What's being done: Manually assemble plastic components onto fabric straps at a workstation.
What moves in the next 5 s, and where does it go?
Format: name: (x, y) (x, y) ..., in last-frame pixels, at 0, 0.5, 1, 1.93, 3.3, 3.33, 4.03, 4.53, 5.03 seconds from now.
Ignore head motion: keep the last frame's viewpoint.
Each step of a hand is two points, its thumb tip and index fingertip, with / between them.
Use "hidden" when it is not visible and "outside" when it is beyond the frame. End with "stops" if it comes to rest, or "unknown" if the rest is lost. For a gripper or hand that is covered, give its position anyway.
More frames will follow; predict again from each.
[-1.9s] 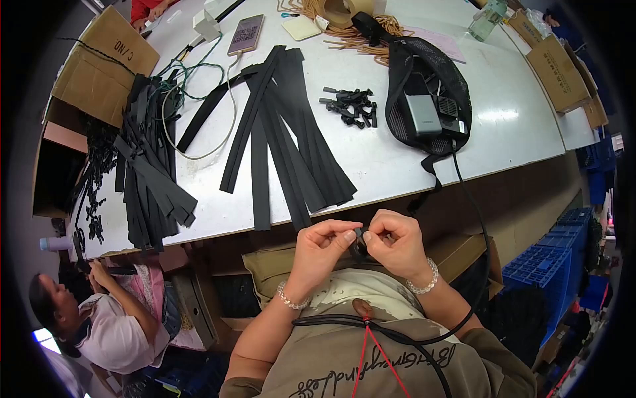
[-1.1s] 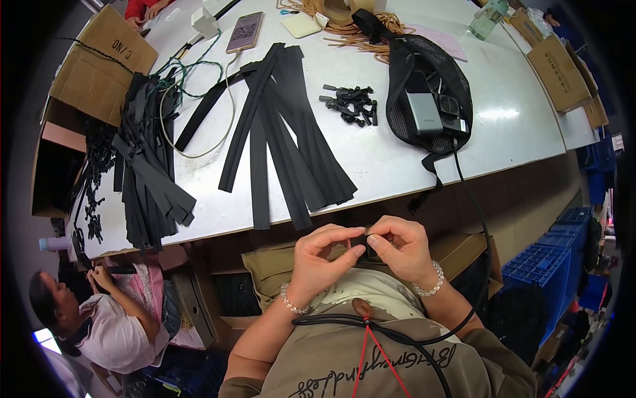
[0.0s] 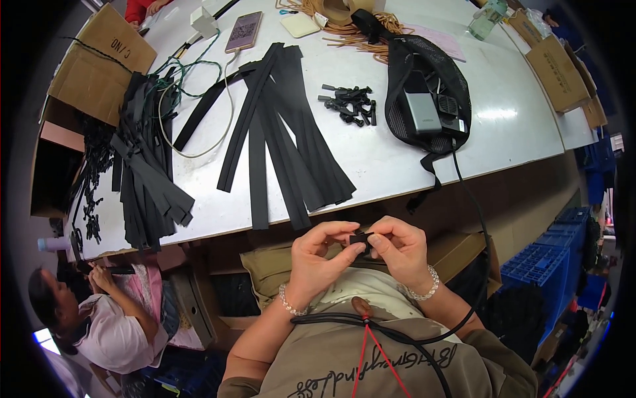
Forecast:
black zipper tape with slider: (362, 244) (363, 239) (361, 233) (364, 230) (365, 233) (365, 233) (362, 235) (365, 248) (366, 250)
left hand: (364, 249)/(357, 230) (360, 240)/(355, 233) (353, 219)/(354, 219) (358, 226)/(356, 221) (361, 239)/(359, 234) (361, 240)/(359, 235) (359, 243)/(355, 231) (360, 256)/(363, 248) (364, 256)/(358, 243)
right hand: (373, 238)/(371, 239) (373, 232)/(372, 230) (368, 217)/(366, 218) (371, 218)/(371, 216) (375, 234)/(375, 231) (375, 235)/(375, 232) (373, 241)/(376, 236) (373, 256)/(376, 254) (374, 252)/(375, 246)

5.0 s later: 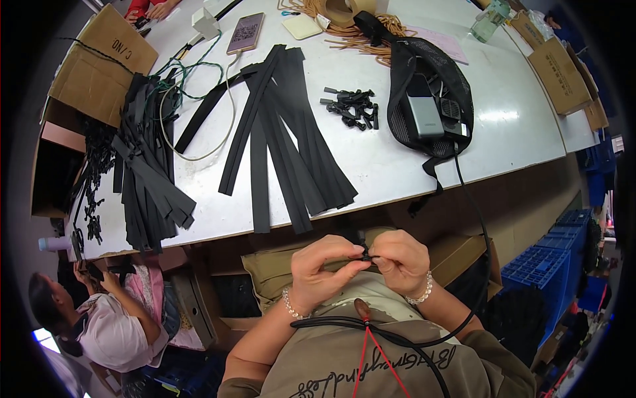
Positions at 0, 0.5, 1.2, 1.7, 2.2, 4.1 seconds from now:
black zipper tape with slider: (366, 255) (355, 240) (349, 240) (347, 240) (354, 244) (355, 252)
left hand: (364, 261)/(359, 249) (349, 238)/(353, 228) (341, 233)/(344, 221) (338, 229)/(337, 215) (350, 246)/(347, 233) (347, 241)/(354, 233)
right hand: (374, 257)/(375, 252) (356, 247)/(363, 247) (353, 239)/(358, 240) (352, 240)/(353, 240) (360, 243)/(358, 227) (362, 243)/(370, 249)

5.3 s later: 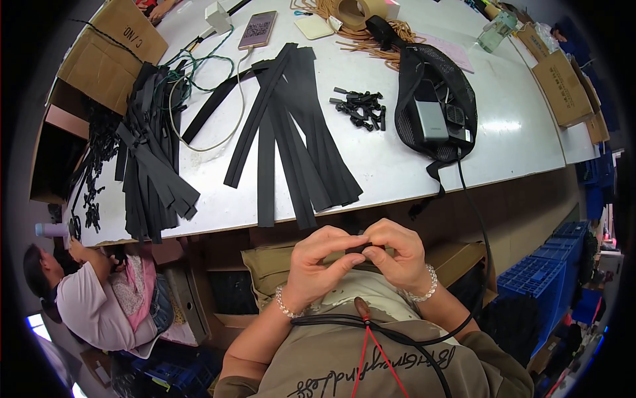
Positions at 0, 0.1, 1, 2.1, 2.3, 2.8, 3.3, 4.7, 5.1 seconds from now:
left hand: (358, 256)/(359, 236) (360, 258)/(363, 241) (351, 249)/(355, 231) (348, 244)/(357, 237) (349, 244)/(358, 238) unknown

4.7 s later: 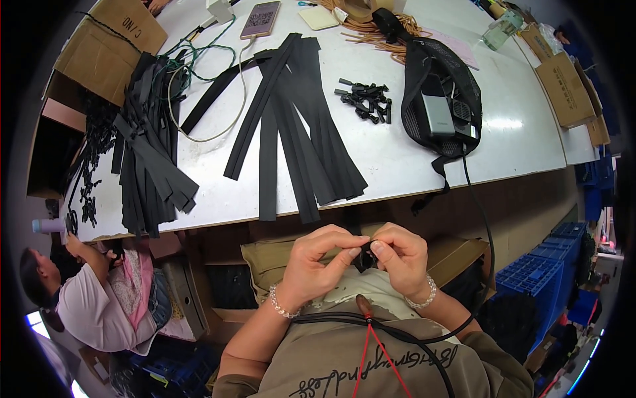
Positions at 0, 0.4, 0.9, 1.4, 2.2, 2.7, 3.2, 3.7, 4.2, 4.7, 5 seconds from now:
black zipper tape with slider: (365, 255) (363, 251) (366, 250) (367, 253) (361, 243) (360, 237) (358, 235) (357, 236) (358, 234) (365, 227) (366, 230)
left hand: (357, 250)/(365, 240) (359, 253)/(361, 233) (358, 253)/(361, 234) (361, 255)/(365, 242) (359, 244)/(358, 240) (360, 226)/(361, 226) (352, 217)/(355, 216) (350, 216)/(352, 215) (349, 216)/(352, 213) (359, 237)/(358, 232) (363, 241)/(360, 234)
right hand: (375, 246)/(375, 251) (375, 245)/(372, 250) (378, 250)/(376, 247) (377, 247)/(377, 251) (373, 242)/(373, 239) (371, 221)/(369, 223) (366, 214)/(365, 215) (366, 211)/(364, 212) (367, 212)/(365, 213) (375, 233)/(376, 229) (376, 236)/(379, 230)

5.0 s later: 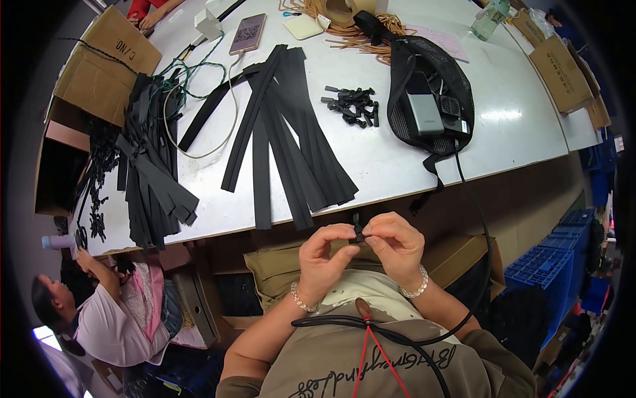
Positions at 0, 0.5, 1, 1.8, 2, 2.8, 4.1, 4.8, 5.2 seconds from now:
black zipper tape with slider: (358, 234) (358, 239) (356, 240) (358, 245) (357, 244) (357, 252) (355, 262) stops
left hand: (356, 245)/(352, 238) (354, 242)/(355, 225) (352, 241)/(355, 229) (350, 244)/(351, 233) (354, 247)/(354, 235) (355, 263)/(357, 253) (348, 241)/(357, 231) (351, 247)/(358, 238) (353, 250)/(358, 237)
right hand: (369, 239)/(370, 233) (361, 247)/(364, 243) (362, 243)/(364, 244) (360, 244)/(368, 246) (360, 250)/(364, 249) (362, 262)/(365, 254) (364, 242)/(367, 255) stops

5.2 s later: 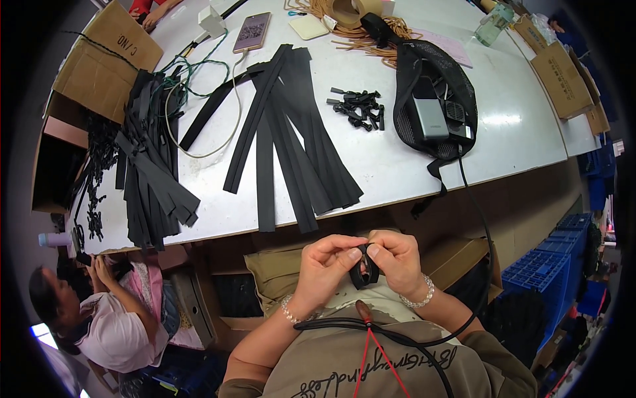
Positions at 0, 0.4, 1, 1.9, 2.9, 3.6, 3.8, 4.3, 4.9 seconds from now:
left hand: (359, 254)/(364, 241) (361, 261)/(356, 247) (357, 268)/(359, 264) (350, 249)/(357, 236) (351, 251)/(359, 242) (354, 252)/(359, 241) (350, 249)/(354, 240) stops
right hand: (372, 250)/(372, 261) (376, 253)/(376, 257) (378, 265)/(376, 258) (366, 254)/(374, 261) (367, 253)/(369, 265) (366, 249)/(368, 259) (366, 258)/(375, 263) stops

